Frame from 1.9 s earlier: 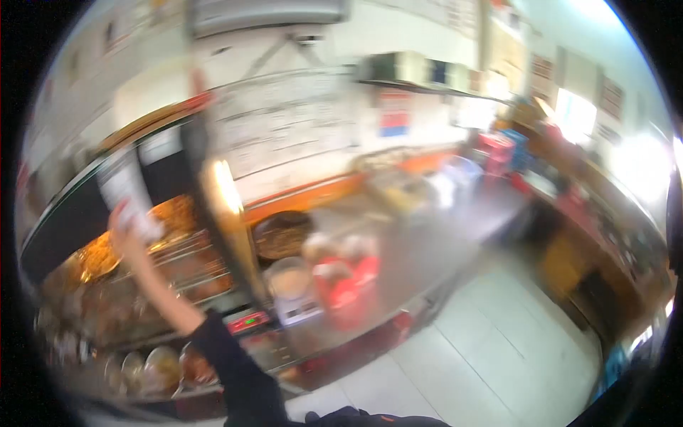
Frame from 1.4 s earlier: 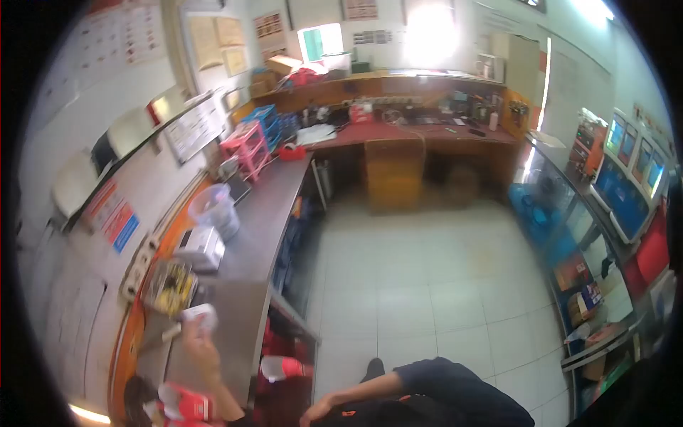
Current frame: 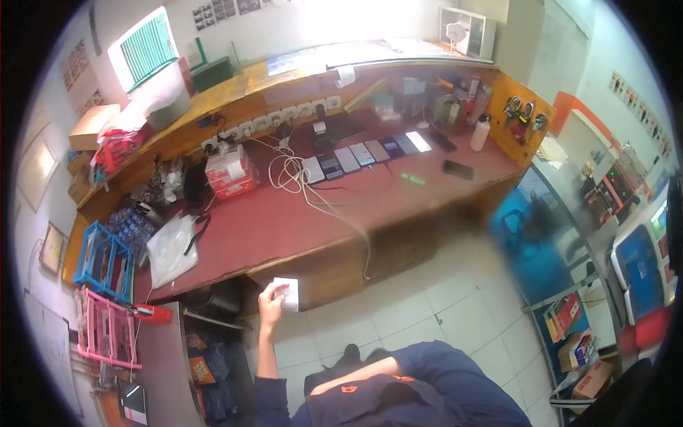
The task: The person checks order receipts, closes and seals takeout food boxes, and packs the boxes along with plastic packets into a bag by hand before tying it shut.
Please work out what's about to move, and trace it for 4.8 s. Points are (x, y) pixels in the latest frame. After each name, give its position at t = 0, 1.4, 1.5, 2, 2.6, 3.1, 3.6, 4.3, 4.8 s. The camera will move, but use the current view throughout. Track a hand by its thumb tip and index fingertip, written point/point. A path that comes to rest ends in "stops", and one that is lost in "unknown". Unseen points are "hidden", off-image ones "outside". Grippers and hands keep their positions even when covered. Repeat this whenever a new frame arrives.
white paper order receipt: (285, 295) (324, 215) (325, 215) (326, 215) (327, 212) (331, 208) (330, 208) (330, 214) (328, 220)
left hand: (283, 300)/(287, 287) (328, 194)/(321, 190) (329, 195)/(322, 190) (329, 194)/(322, 190) (331, 190)/(325, 186) (334, 186)/(328, 182) (334, 186)/(329, 181) (334, 192)/(327, 188) (332, 198)/(325, 195)
right hand: (293, 402)/(293, 413) (379, 146)/(369, 136) (381, 146)/(371, 135) (386, 147)/(377, 136) (385, 146)/(376, 137) (392, 149)/(381, 139) (389, 147)/(379, 140) (389, 148)/(379, 139) (391, 155)/(386, 151)

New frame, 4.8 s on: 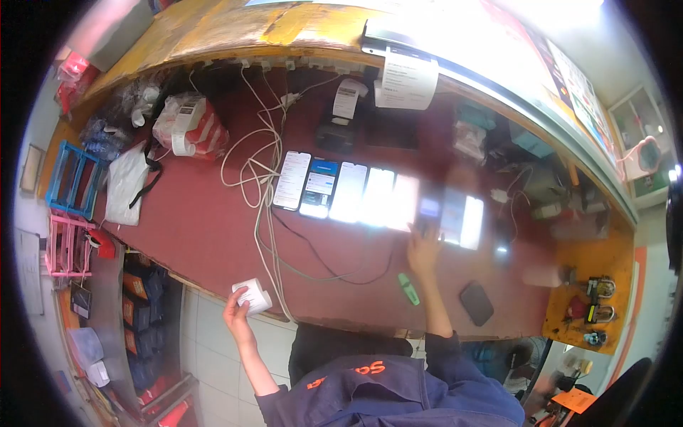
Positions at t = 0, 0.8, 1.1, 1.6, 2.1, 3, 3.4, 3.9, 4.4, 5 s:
white paper order receipt: (252, 296) (237, 328) (221, 347) outside outside hidden hidden outside hidden (107, 420)
red takeout box of chicken and cucumber: hidden hidden hidden hidden hidden outside outside outside outside (121, 403)
red takeout box of saucy chicken bites: hidden hidden hidden hidden outside outside outside outside outside (120, 412)
red takeout box of fried chicken: hidden hidden hidden hidden outside outside outside outside outside (113, 412)
left hand: (249, 304)/(246, 289) (238, 334)/(231, 318) (225, 358)/(208, 332) outside outside unknown
right hand: (412, 238)/(412, 224) (407, 240)/(406, 223) (403, 236)/(405, 215) (234, 362)/(232, 361) (221, 370)/(223, 365) outside outside outside outside (129, 410)/(127, 400)

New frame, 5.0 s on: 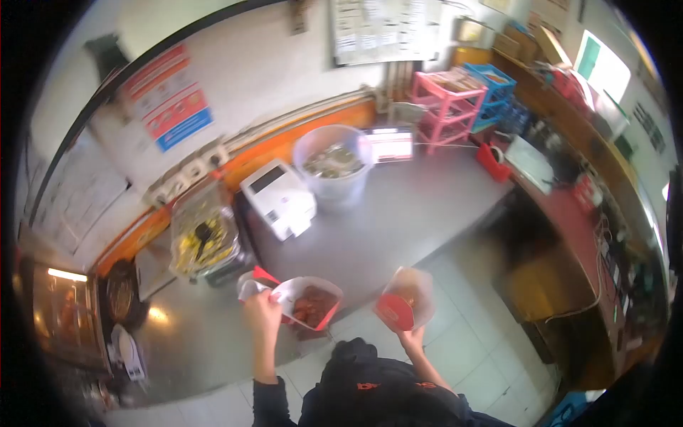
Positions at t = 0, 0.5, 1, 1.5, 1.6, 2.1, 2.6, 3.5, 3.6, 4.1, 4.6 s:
white paper order receipt: (252, 288) (390, 186) (433, 134) (490, 156) (488, 165) (480, 171) stops
red takeout box of chicken and cucumber: (406, 300) (467, 219) (463, 171) (460, 160) stops
red takeout box of saucy chicken bites: (311, 304) (412, 220) (436, 165) stops
red takeout box of fried chicken: (259, 285) (374, 209) (408, 169) stops
left hand: (276, 295)/(270, 300) (396, 201)/(394, 203) (433, 152)/(430, 152) (498, 174)/(481, 157) (494, 191)/(481, 182) (477, 271)/(477, 279) (470, 269)/(473, 275) (465, 272)/(461, 279) (464, 274)/(455, 283) (474, 191)/(469, 186) (479, 196)/(470, 188)
right hand: (391, 321)/(408, 304) (458, 231)/(474, 220) (459, 187)/(466, 172) (489, 171)/(483, 167) (487, 175)/(483, 169) (466, 173)/(461, 161) (464, 173)/(460, 165) (471, 163)/(464, 160) (471, 169)/(463, 165) (469, 180)/(465, 176) (489, 143)/(490, 140)

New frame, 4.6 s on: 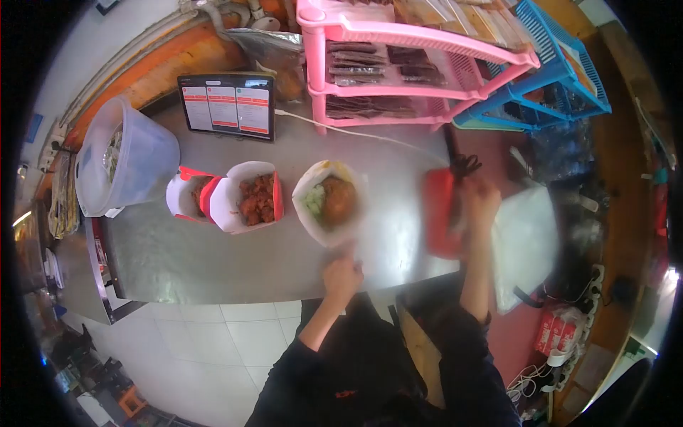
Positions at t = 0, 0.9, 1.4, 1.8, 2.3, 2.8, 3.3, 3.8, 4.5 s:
black pen: hidden (396, 206) (395, 214) (400, 219) (394, 228) (407, 229) (381, 208) (394, 234) (397, 231)
right hand: (466, 181)/(474, 175) (367, 214)/(371, 209) (364, 217)/(369, 216) (381, 210)/(383, 205) (363, 219)/(369, 223) (392, 212)/(397, 206) (362, 216)/(379, 201) (377, 222)/(378, 206) (406, 215)/(388, 218)

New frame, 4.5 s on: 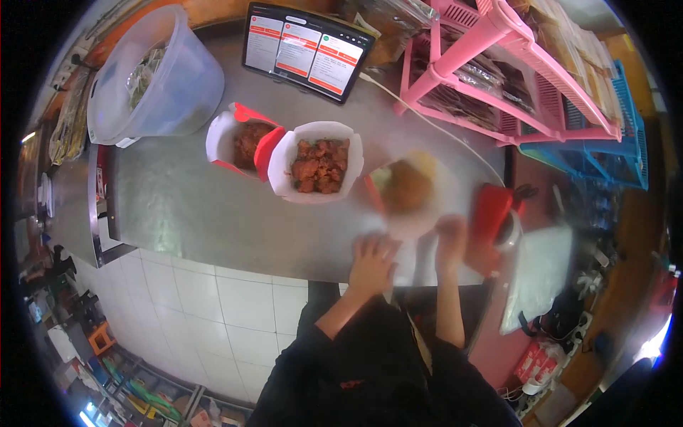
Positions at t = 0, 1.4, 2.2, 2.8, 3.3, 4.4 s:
black pen: (452, 237) (377, 406) (319, 266) (469, 244) (446, 238) (444, 239)
right hand: (466, 224)/(446, 221) (365, 414)/(390, 424) (284, 259)/(285, 267) (455, 229)/(456, 232) (415, 226)/(423, 229) (412, 231)/(419, 235)

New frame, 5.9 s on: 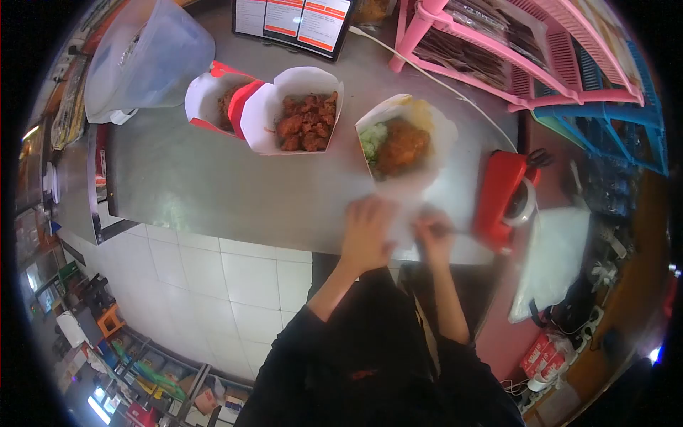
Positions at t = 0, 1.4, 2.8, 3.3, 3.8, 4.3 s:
red takeout box of chicken and cucumber: (403, 145) (403, 145) (411, 165) (413, 171) (419, 180) (428, 197)
black pen: (445, 230) (438, 242) hidden hidden hidden hidden
left hand: (393, 243)/(394, 205) (392, 247)/(394, 211) (351, 160)/(351, 144) (400, 171)/(371, 129) (400, 180)/(398, 167) (408, 184)/(422, 162)
right hand: (417, 221)/(425, 224) (405, 240)/(412, 243) (418, 217)/(462, 168) (436, 209)/(441, 172) (436, 195)/(465, 187) (429, 236)/(464, 193)

